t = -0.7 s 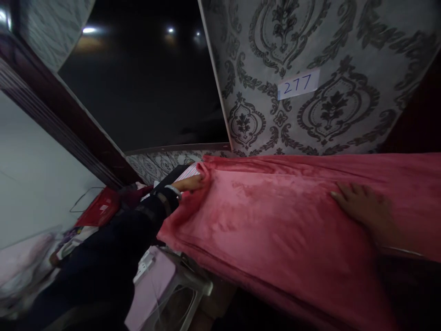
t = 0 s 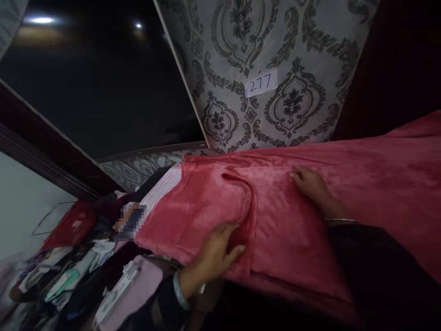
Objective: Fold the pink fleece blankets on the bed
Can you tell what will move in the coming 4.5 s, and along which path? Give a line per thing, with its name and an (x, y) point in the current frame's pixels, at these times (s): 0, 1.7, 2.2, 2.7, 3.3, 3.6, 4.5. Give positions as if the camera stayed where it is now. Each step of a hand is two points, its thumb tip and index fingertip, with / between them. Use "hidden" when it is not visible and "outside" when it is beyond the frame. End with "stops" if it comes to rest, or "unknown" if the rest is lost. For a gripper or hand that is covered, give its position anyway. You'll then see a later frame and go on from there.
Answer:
pink fleece blanket: (331, 216) (357, 217) (348, 214) (342, 212) (353, 220) (342, 216) (342, 216)
left hand: (240, 243)/(240, 224) (269, 266)/(286, 260) (286, 274)/(293, 264) (292, 305)/(294, 287) (208, 270)/(214, 261) (198, 253)/(203, 238) (235, 208)/(233, 192)
right hand: (291, 175)/(290, 168) (265, 169)/(266, 172) (271, 195)/(272, 187) (277, 249)/(275, 236) (282, 247)/(281, 235) (281, 251)/(288, 221) (250, 210)/(252, 193)

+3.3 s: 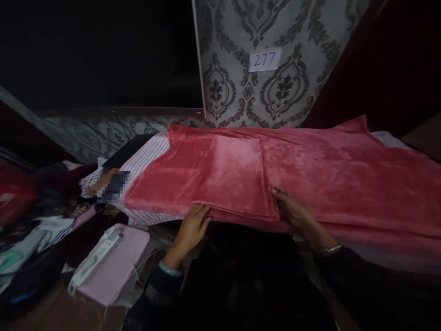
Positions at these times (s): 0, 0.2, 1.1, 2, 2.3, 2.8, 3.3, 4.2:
left hand: (208, 215)/(213, 209) (204, 200)/(207, 190) (226, 172)/(225, 160) (225, 151)/(222, 144) (228, 151)/(223, 144) (224, 164)/(226, 155) (226, 173)/(227, 162) (221, 196)/(222, 183)
right hand: (267, 193)/(265, 188) (265, 197)/(268, 180) (239, 174)/(241, 161) (238, 151)/(242, 144) (247, 150)/(253, 143) (233, 164)/(232, 154) (255, 179)/(259, 166) (257, 206)/(260, 191)

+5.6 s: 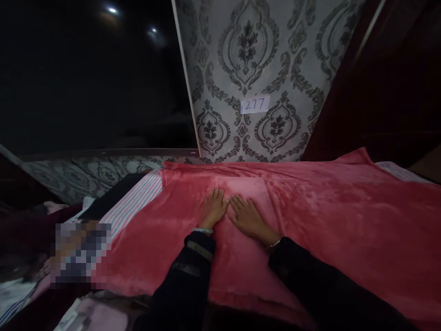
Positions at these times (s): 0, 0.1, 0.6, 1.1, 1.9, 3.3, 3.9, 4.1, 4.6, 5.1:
pink fleece blanket: (310, 225) (310, 225) (310, 225) (310, 225) (310, 225) (341, 238) (367, 261) (367, 261) (367, 261) (341, 241)
left hand: (226, 201)/(223, 192) (225, 201)/(222, 192) (224, 201)/(223, 191) (227, 198)/(225, 189) (245, 278)/(248, 261) (224, 265)/(228, 257) (253, 299)/(260, 264) (267, 305)/(270, 266) (222, 272)/(219, 251) unknown
right hand: (231, 214)/(230, 201) (238, 212)/(239, 199) (232, 192)/(234, 183) (268, 200)/(269, 190) (309, 283)/(297, 253) (300, 267)/(280, 248) (317, 281)/(294, 251) (281, 274)/(272, 244) (281, 279)/(276, 255) (245, 289)/(240, 249)

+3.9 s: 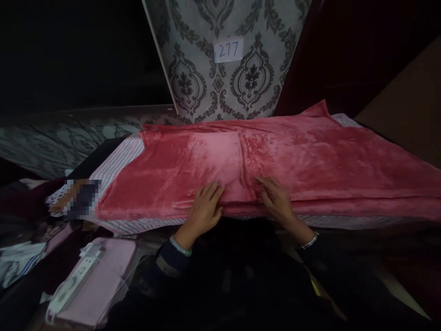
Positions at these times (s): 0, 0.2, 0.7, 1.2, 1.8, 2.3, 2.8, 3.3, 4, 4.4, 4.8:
pink fleece blanket: (283, 164) (283, 164) (283, 164) (275, 160) (267, 156) (260, 147) (238, 169) (241, 168) (241, 168) (241, 168) (247, 162)
left hand: (218, 207)/(224, 187) (228, 210)/(232, 188) (196, 194)/(194, 183) unknown
right hand: (259, 189)/(248, 176) (238, 191)/(235, 176) (240, 196)/(239, 184) (215, 206)/(212, 183) (223, 189)/(213, 172) (211, 157)/(198, 134) (167, 216)/(164, 197) (188, 209)/(190, 193) (276, 178)/(274, 165) (378, 162)/(373, 162) (383, 167)/(382, 167)

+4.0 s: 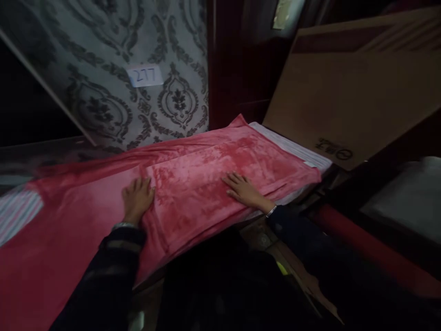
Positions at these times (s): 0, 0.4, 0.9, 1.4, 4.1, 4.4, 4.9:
pink fleece blanket: (193, 193) (193, 193) (199, 182) (201, 180) (203, 183) (203, 188) (203, 188)
left hand: (153, 187)/(150, 178) (151, 183)/(148, 177) (153, 181)/(147, 177) (153, 181)/(147, 177) (153, 175)/(150, 168) (155, 173)/(151, 168) (156, 172)/(152, 167)
right hand: (227, 190)/(223, 179) (284, 157)/(282, 157) (288, 159)/(288, 159) (289, 158)/(289, 160) (252, 136)/(254, 137) unknown

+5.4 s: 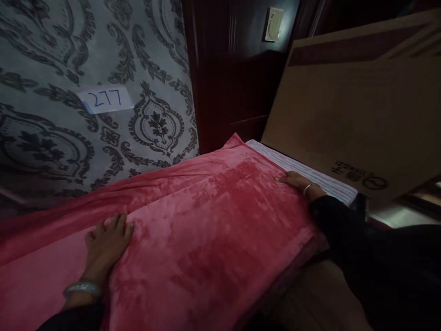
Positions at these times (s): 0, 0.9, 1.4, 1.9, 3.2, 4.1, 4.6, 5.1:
pink fleece blanket: (193, 239) (195, 242) (194, 256) (176, 289) (189, 296) (177, 265) (164, 276) (165, 271)
left hand: (129, 221)/(124, 214) (131, 245)/(129, 226) (134, 292)/(137, 262) (78, 294)/(105, 277) (185, 153)/(182, 131) (150, 211)/(150, 208) unknown
right hand: (271, 177)/(278, 179) (315, 194)/(319, 198) (323, 202)/(328, 209) (269, 192)/(269, 198) (302, 290)/(304, 291) outside outside outside

